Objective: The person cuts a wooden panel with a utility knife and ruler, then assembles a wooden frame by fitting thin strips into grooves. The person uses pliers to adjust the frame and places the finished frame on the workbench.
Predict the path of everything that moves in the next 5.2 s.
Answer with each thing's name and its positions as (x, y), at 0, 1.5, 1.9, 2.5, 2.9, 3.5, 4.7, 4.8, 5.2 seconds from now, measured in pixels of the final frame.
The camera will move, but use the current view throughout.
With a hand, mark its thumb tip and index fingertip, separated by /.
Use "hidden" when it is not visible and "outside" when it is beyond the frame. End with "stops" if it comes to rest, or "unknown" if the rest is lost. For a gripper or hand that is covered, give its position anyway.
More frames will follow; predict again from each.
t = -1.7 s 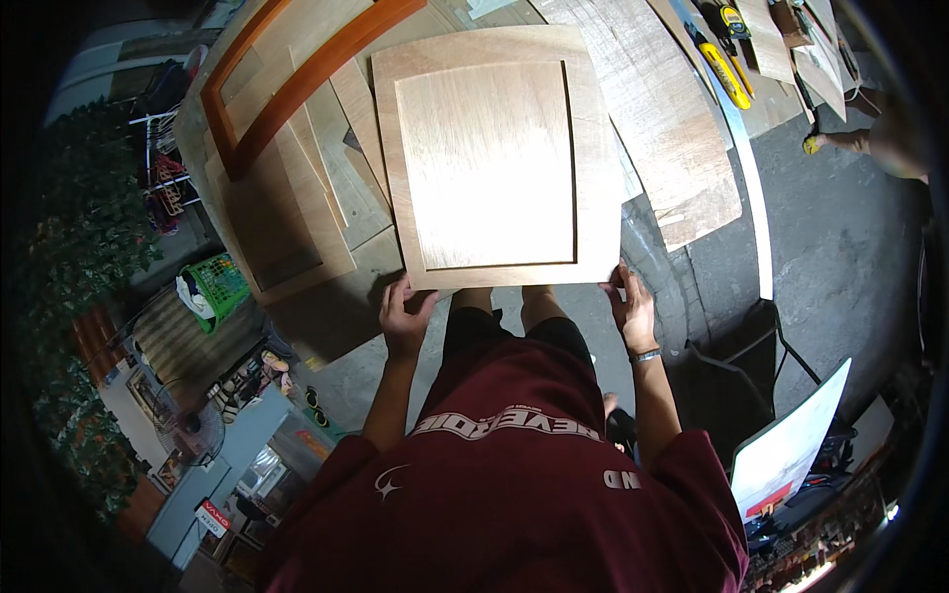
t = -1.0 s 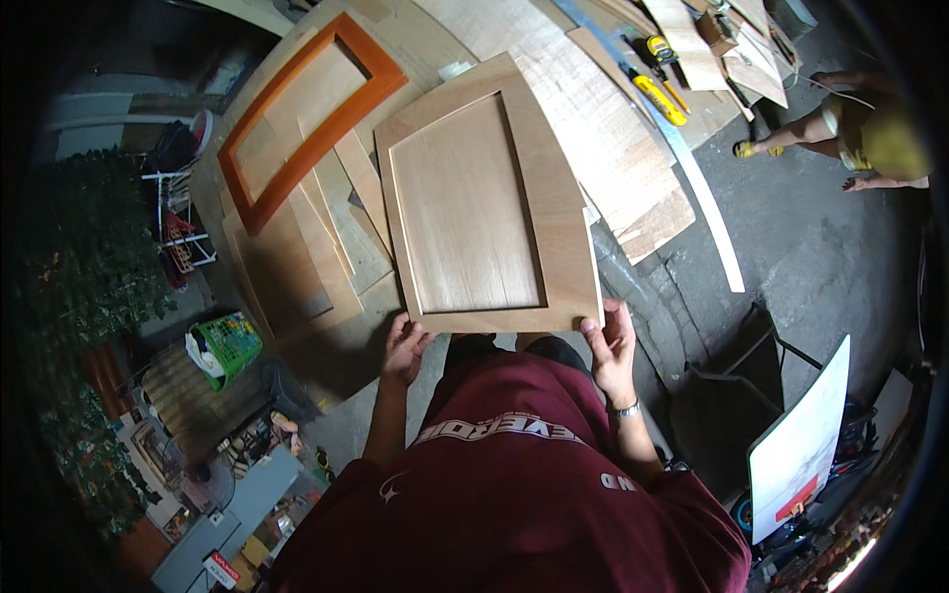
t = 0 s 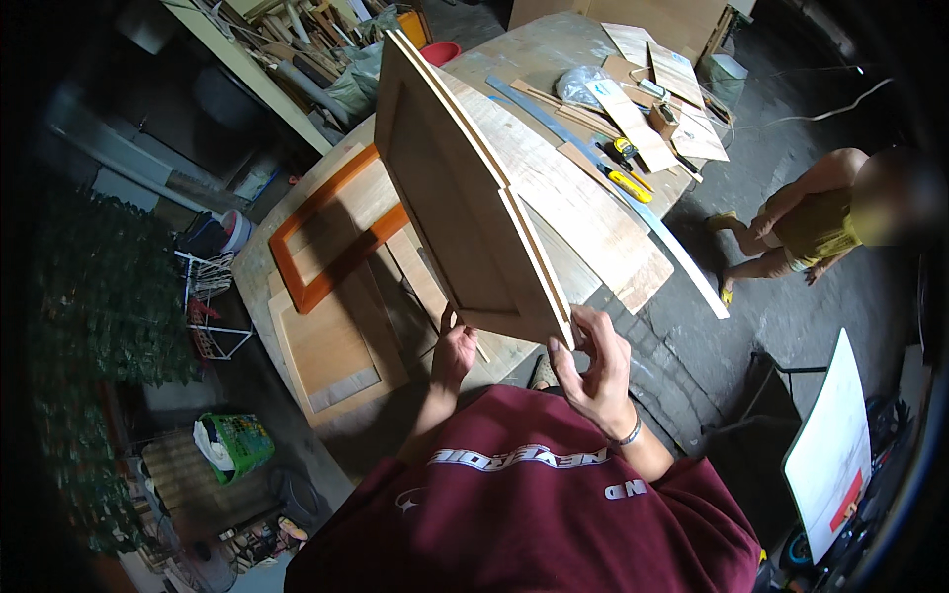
light plywood frame with rectangular opening: (457, 200) (451, 165) (449, 183) (451, 180) (452, 186) (446, 184) (433, 193) stops
plywood backing panel: (448, 205) (453, 164) (451, 182) (453, 179) (454, 185) (444, 185) (419, 200) stops
left hand: (465, 322)/(455, 296) (412, 282)/(375, 266) (401, 285)/(375, 274) (397, 289)/(373, 277) (396, 290)/(374, 281) (363, 308)/(354, 296) (412, 338)/(407, 325) stops
right hand: (553, 341)/(564, 311) (604, 245)/(592, 242) (596, 265)/(586, 263) (603, 264)/(592, 258) (608, 266)/(596, 259) (618, 269)/(618, 256) (584, 316)/(603, 284) stops

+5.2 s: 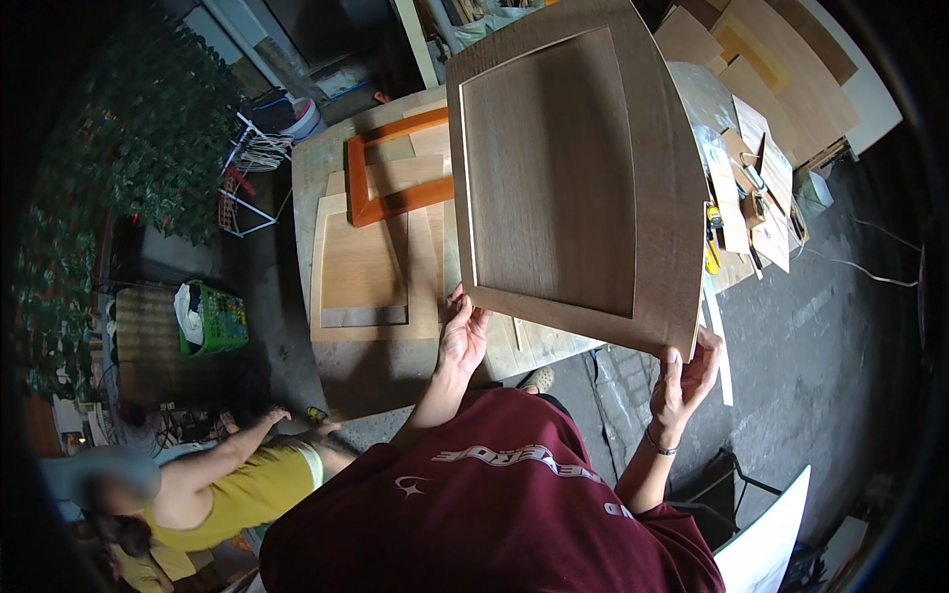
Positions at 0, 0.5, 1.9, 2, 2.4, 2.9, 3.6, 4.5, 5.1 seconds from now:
light plywood frame with rectangular opening: (564, 178) (548, 186) (544, 289) stops
plywood backing panel: (549, 178) (537, 190) (543, 290) stops
left hand: (462, 300)/(460, 285) (450, 307)/(446, 294) (472, 342)/(454, 332) (479, 324)/(467, 315) outside outside outside (424, 356)/(416, 364) (423, 352)/(417, 361)
right hand: (667, 347)/(688, 328) (662, 337)/(673, 322) (598, 386)/(601, 380) (599, 386)/(602, 382) (609, 383)/(604, 386) (575, 433)/(572, 439) (576, 416)/(575, 418) (586, 441)/(584, 444) (588, 432)/(585, 438)

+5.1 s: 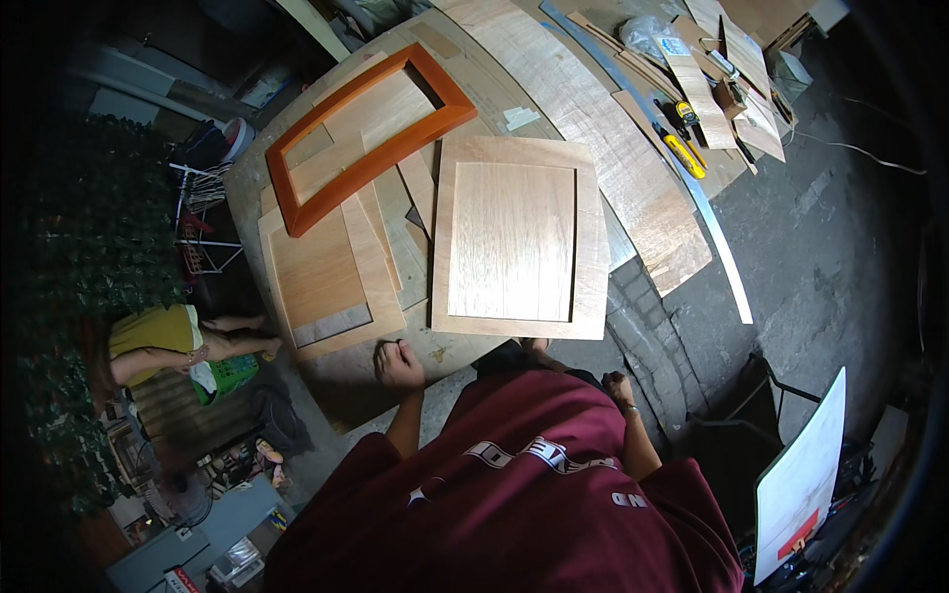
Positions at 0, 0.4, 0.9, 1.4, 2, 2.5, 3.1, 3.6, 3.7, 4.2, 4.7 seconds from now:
left hand: (403, 342)/(399, 352) (403, 341)/(400, 351) (403, 341)/(399, 351) (401, 342)/(397, 351) (402, 341)/(398, 350) (401, 341)/(398, 349) (405, 339)/(401, 348) (448, 312)/(438, 304) (453, 313)/(445, 306) (462, 327)/(454, 316) (457, 331)/(453, 322)
right hand: (604, 375)/(604, 381) (606, 378)/(606, 385) (607, 377)/(606, 383) (606, 381)/(604, 385) (607, 381)/(605, 385) (609, 380)/(607, 385) (603, 353)/(604, 363) (603, 315)/(604, 310) (604, 313)/(607, 306) (612, 309)/(630, 301) (612, 349)/(627, 325)

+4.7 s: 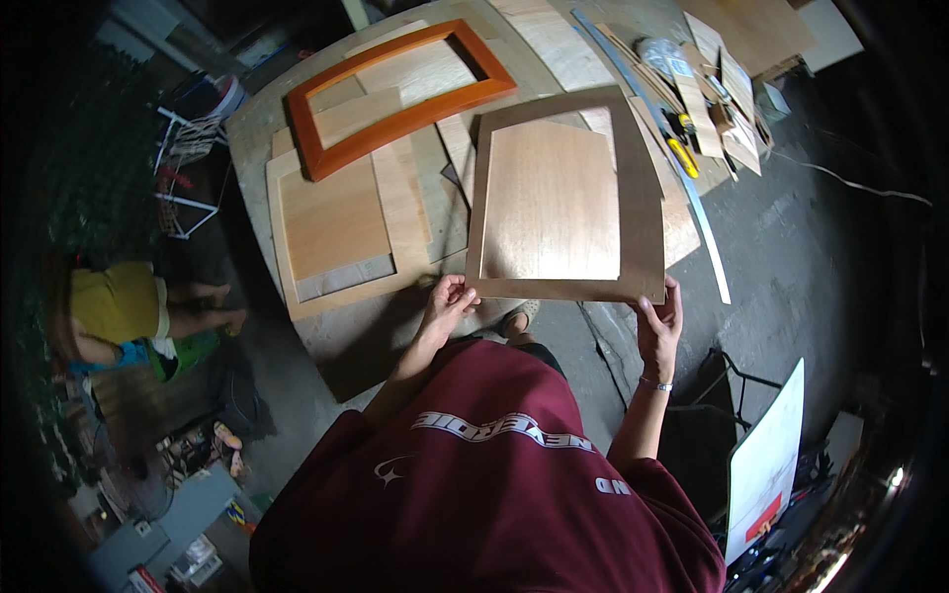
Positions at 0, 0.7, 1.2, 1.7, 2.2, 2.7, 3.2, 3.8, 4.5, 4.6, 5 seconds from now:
light plywood frame with rectangular opening: (560, 199) (514, 137) (527, 138) (637, 156) (681, 168) (654, 113) (605, 92) (634, 87) (692, 63) (692, 68) (675, 64)
thin L-shaped plywood strip: hidden hidden hidden (601, 198) (729, 239) (710, 233) (688, 230) (673, 144) (694, 190) stops
left hand: (475, 291)/(469, 282) (549, 238)/(542, 217) (528, 241)/(532, 221) (611, 255)/(620, 224) (717, 257)/(697, 230) (667, 168)/(675, 156) (616, 163)/(612, 134) (664, 140)/(640, 126) (727, 101)/(704, 98) (724, 109)/(706, 107) (709, 123)/(707, 113)
right hand: (644, 294)/(655, 276) (524, 235)/(541, 200) (512, 238)/(536, 208) (627, 241)/(644, 228) (755, 254)/(756, 248) (723, 244)/(724, 241) (702, 237)/(706, 230) (671, 95)/(681, 92) (751, 142)/(756, 135) (744, 139)/(750, 132) (748, 130)/(745, 135)

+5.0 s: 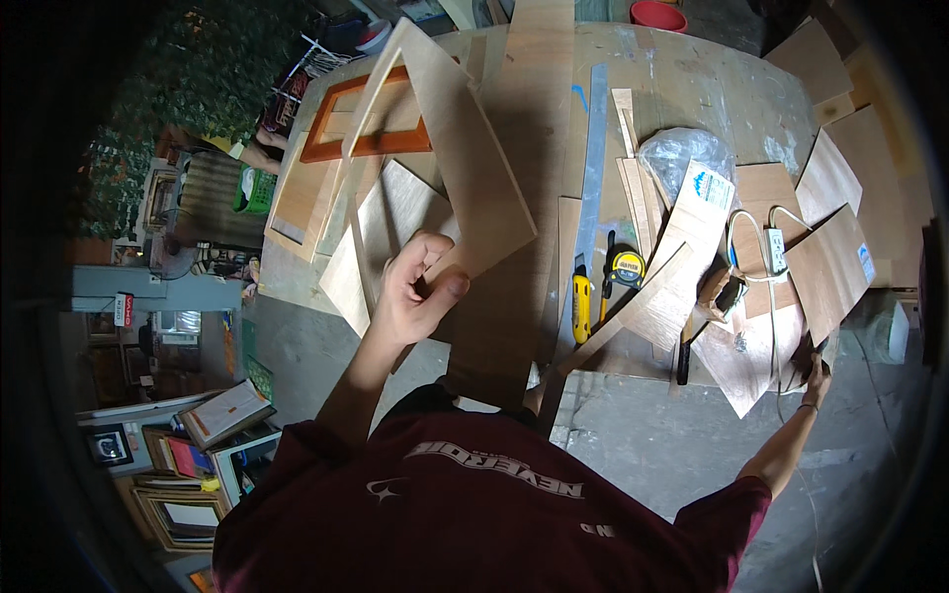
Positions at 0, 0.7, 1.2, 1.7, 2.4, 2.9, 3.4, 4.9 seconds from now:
light plywood frame with rectangular opening: (423, 170) (466, 237) (425, 247) (351, 252) (350, 258) (349, 260) (327, 263) (280, 219)
orange and black pliers: (819, 356) (825, 343) (482, 377) (340, 398) (304, 399) (296, 399) (219, 431) (533, 394)
left hand: (457, 274)/(451, 259) (506, 308)/(503, 293) (438, 273)/(458, 296) (348, 303)/(375, 321) (363, 327)/(386, 313) (362, 328)/(385, 320) (388, 367)/(406, 346) (366, 286)/(371, 272)
right hand: (817, 351)/(815, 354) (806, 362)/(807, 358) (500, 402)/(484, 390) (359, 428)/(354, 414) (354, 422)/(357, 440) (357, 418)/(360, 429) (438, 485)/(429, 493) (648, 376)/(636, 382)

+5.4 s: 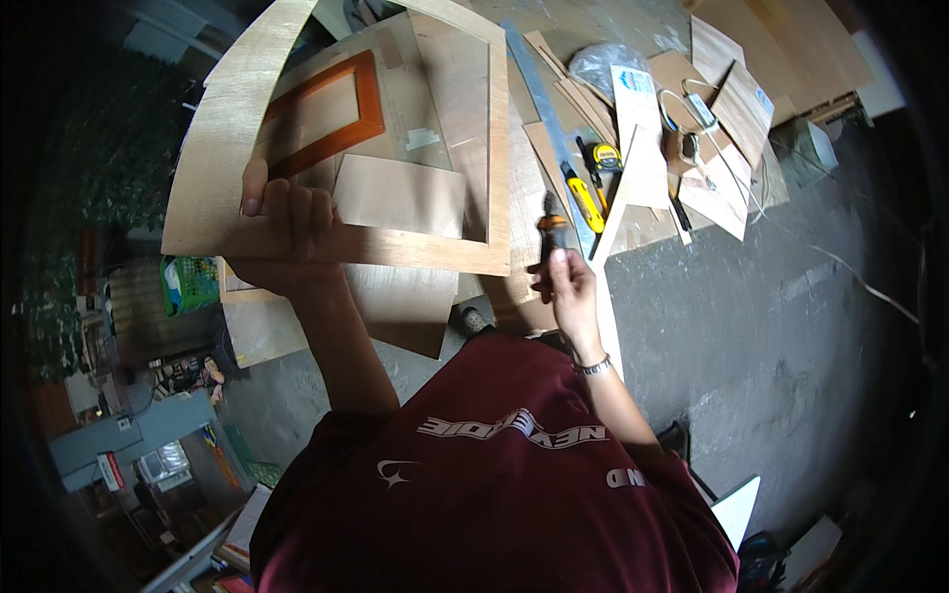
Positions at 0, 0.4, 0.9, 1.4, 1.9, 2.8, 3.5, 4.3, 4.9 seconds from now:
light plywood frame with rectangular opening: (363, 133) (423, 177) (455, 215) (447, 229) (441, 225) (291, 213) (339, 210) (371, 255) (343, 246)
orange and black pliers: (553, 234) (552, 241) (560, 263) (569, 323) (592, 292) (709, 95) (673, 180) (644, 167) (607, 206)
left hand: (199, 220)/(252, 209) (292, 212)/(329, 208) (491, 292)/(508, 293) (485, 296)/(496, 304) (483, 296)/(489, 284) (355, 92)/(356, 53) (472, 113)/(478, 97) (523, 274)/(517, 269) (397, 353)/(397, 343)
right hand: (556, 250)/(545, 269) (536, 264)/(542, 263) (556, 277)/(557, 286) (567, 346)/(580, 339) (589, 314)/(605, 312) (712, 153)/(761, 154) (713, 199)/(712, 196) (616, 177)/(628, 166) (466, 220)/(472, 237)

